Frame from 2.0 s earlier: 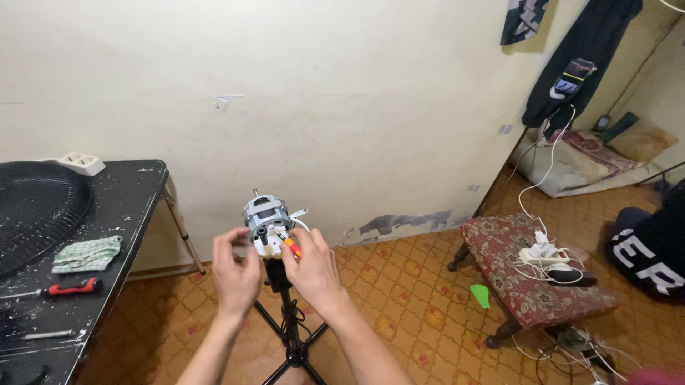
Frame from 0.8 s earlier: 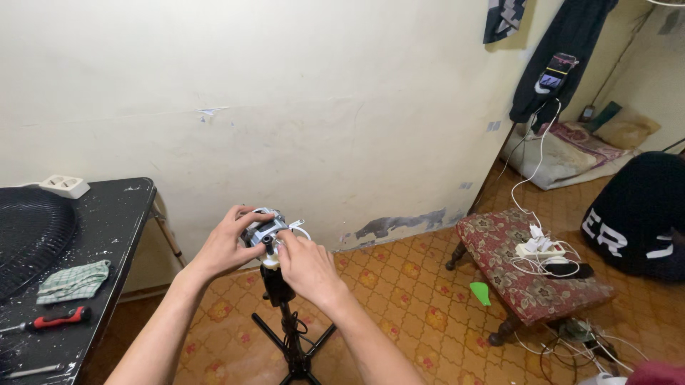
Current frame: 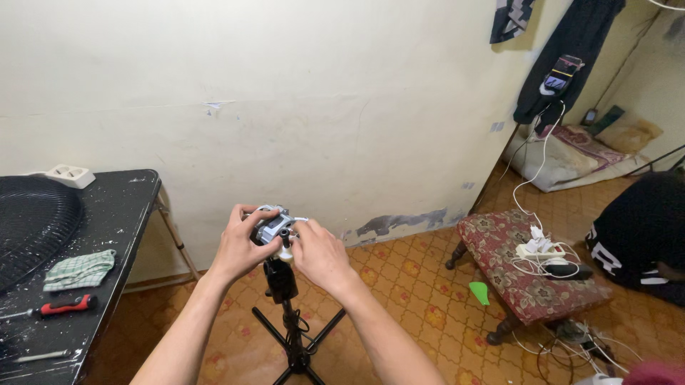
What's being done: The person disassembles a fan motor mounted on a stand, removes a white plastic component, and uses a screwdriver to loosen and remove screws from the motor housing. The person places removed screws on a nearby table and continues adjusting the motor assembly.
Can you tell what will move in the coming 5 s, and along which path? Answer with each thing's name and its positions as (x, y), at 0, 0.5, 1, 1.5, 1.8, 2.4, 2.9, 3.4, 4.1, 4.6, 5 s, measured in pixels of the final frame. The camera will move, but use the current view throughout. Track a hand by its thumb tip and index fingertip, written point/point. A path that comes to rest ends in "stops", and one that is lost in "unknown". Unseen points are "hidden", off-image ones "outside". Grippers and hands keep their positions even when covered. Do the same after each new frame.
red and orange screwdriver: hidden (308, 227) (308, 222) (304, 226) (302, 225) (302, 228) (301, 231) (321, 240) (315, 268) (314, 270) (320, 275)
white plastic gearbox: (286, 249) (290, 246) (288, 246) (282, 251) (281, 251) (278, 253) (279, 251) (277, 244) (280, 260) stops
left hand: (277, 240)/(275, 210) (283, 238)/(275, 210) (282, 238)/(277, 208) (276, 244)/(275, 211) (276, 243)/(276, 211) (274, 241)/(278, 212) (276, 241)/(277, 209) (267, 239)/(271, 208) (269, 253)/(266, 206) (265, 251)/(248, 213) (243, 254)/(235, 232)
right hand: (295, 242)/(297, 232) (294, 227)/(299, 234) (291, 230)/(298, 229) (289, 234)/(292, 230) (286, 234)/(291, 228) (286, 243)/(284, 227) (285, 231)/(289, 225) (304, 238)/(305, 236) (300, 259)/(299, 257) (300, 261)/(300, 260) (304, 263)/(303, 260)

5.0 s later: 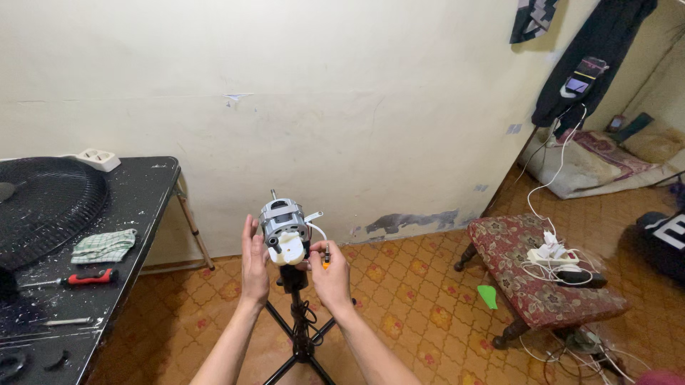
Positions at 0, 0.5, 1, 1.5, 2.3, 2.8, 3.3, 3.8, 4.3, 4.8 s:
red and orange screwdriver: (326, 264) (344, 259) (341, 259) (326, 275) (347, 299) (362, 309) (368, 277) (367, 265) (343, 259) (342, 264)
small metal screw: hidden hidden hidden (286, 264) (292, 249) (300, 246) (300, 246) (308, 246) hidden hidden
left hand: (255, 239)/(248, 218) (221, 245)/(230, 226) (195, 271)/(215, 256) (223, 270)/(260, 252) (239, 218)/(302, 186) (240, 216)/(307, 183) (242, 217)/(306, 185) (254, 216)/(316, 186) (278, 222)/(336, 201) (299, 256)/(319, 258)
right hand: (312, 251)/(311, 249) (324, 242)/(322, 235) (322, 246)/(319, 241) (294, 270)/(297, 267) (326, 278)/(318, 267) (375, 270)/(357, 256) (378, 256)/(351, 246) (337, 261)/(339, 255) (324, 263)/(324, 244) (317, 262)/(317, 249)

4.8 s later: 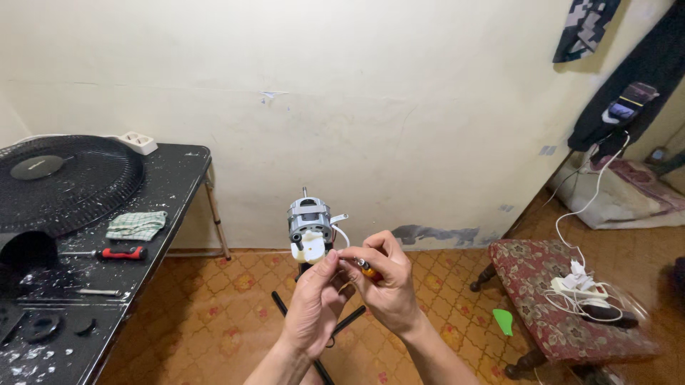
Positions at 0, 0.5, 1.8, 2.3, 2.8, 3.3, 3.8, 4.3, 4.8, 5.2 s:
red and orange screwdriver: (368, 271) (271, 290) (194, 308) (199, 308) (111, 360) (64, 383) (52, 380) (55, 380) (112, 359) (161, 337)
left hand: (325, 258)/(345, 262) (229, 280)/(235, 275) outside outside/(43, 384) outside outside outside outside outside outside
right hand: (343, 265)/(344, 252) (250, 286)/(247, 274) (169, 308)/(168, 304) (175, 309)/(174, 305) (89, 367)/(83, 362) outside/(64, 379) outside/(52, 378) outside/(49, 372) (97, 366)/(98, 357) (148, 342)/(146, 337)

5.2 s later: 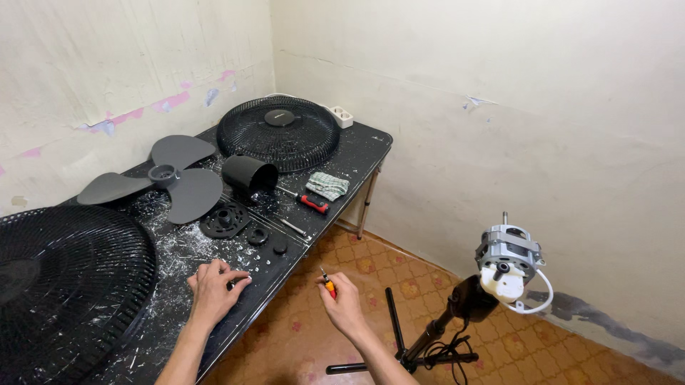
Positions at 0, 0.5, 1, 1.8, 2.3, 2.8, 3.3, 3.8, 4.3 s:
red and orange screwdriver: (330, 287) (365, 300) (459, 323) (568, 328) (565, 328) (492, 326) (394, 254) (316, 210) (301, 214)
left hand: (250, 285)/(247, 278) (244, 283)/(240, 274) (262, 240)/(255, 245) (497, 308)/(477, 264) (490, 305)/(472, 262) (445, 319)/(442, 308) (370, 251)/(371, 241) (301, 202)/(298, 204) (289, 209)/(285, 206)
right hand: (320, 285)/(319, 280) (347, 297)/(347, 295) (448, 324)/(435, 295) (545, 327)/(533, 312) (545, 313)/(536, 294) (459, 330)/(471, 310) (441, 306)/(451, 292) (491, 310)/(496, 301) (500, 310)/(507, 304)

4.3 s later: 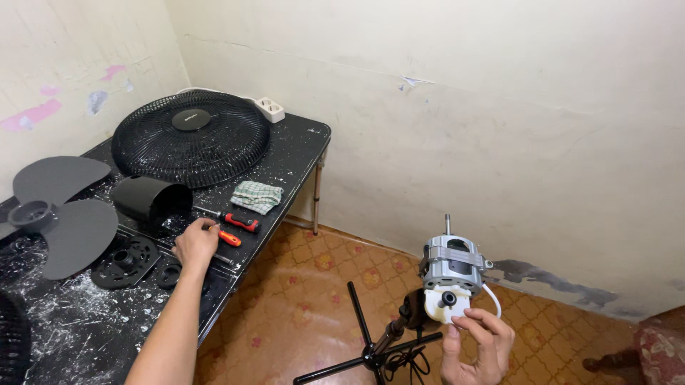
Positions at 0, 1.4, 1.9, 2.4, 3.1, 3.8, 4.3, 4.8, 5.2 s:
white plastic gearbox: (446, 305) (446, 305) (446, 305) (446, 305) (450, 292) (464, 325) (491, 355) (485, 359) (494, 355)
left hand: (217, 227)/(212, 223) (225, 240)/(233, 230) (229, 225)/(238, 212) (403, 308)/(395, 261) (432, 297)/(426, 269) (439, 322)/(433, 291) (453, 344)/(450, 315) (444, 344)/(443, 314) (458, 354)/(451, 309)
right hand: (451, 324)/(458, 318) (451, 324)/(466, 312) (462, 330)/(481, 315) (448, 318)/(470, 287) (450, 310)/(460, 282) (463, 347)/(476, 312) (492, 384)/(503, 345) (483, 379)/(491, 346) (475, 377)/(505, 361)

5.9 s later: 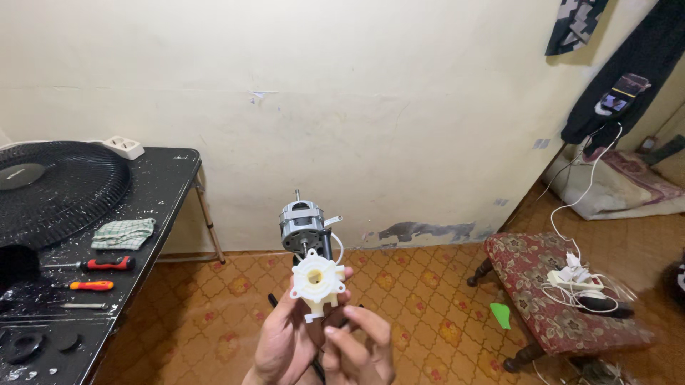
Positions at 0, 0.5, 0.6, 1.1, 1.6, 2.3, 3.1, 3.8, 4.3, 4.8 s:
white plastic gearbox: (317, 281) (320, 279) (316, 269) (318, 261) (316, 260) (319, 265) (321, 262) (316, 260) (314, 263) (262, 276)
left hand: (291, 285)/(324, 264) (293, 273)/(321, 253) (290, 264)/(319, 244) (287, 249)/(323, 242) (287, 252)/(317, 234) (288, 255)/(314, 248) (288, 257)/(310, 249) (285, 254)/(307, 252) (283, 258)/(306, 250) (229, 270)/(256, 260)
right hand: (323, 335)/(329, 321) (338, 304)/(357, 279) (334, 301)/(347, 290) (338, 295)/(346, 289) (310, 292)/(331, 282) (321, 293)/(337, 285) (320, 285)/(332, 284) (328, 286)/(313, 294) (311, 289)/(307, 295) (276, 282)/(281, 249)

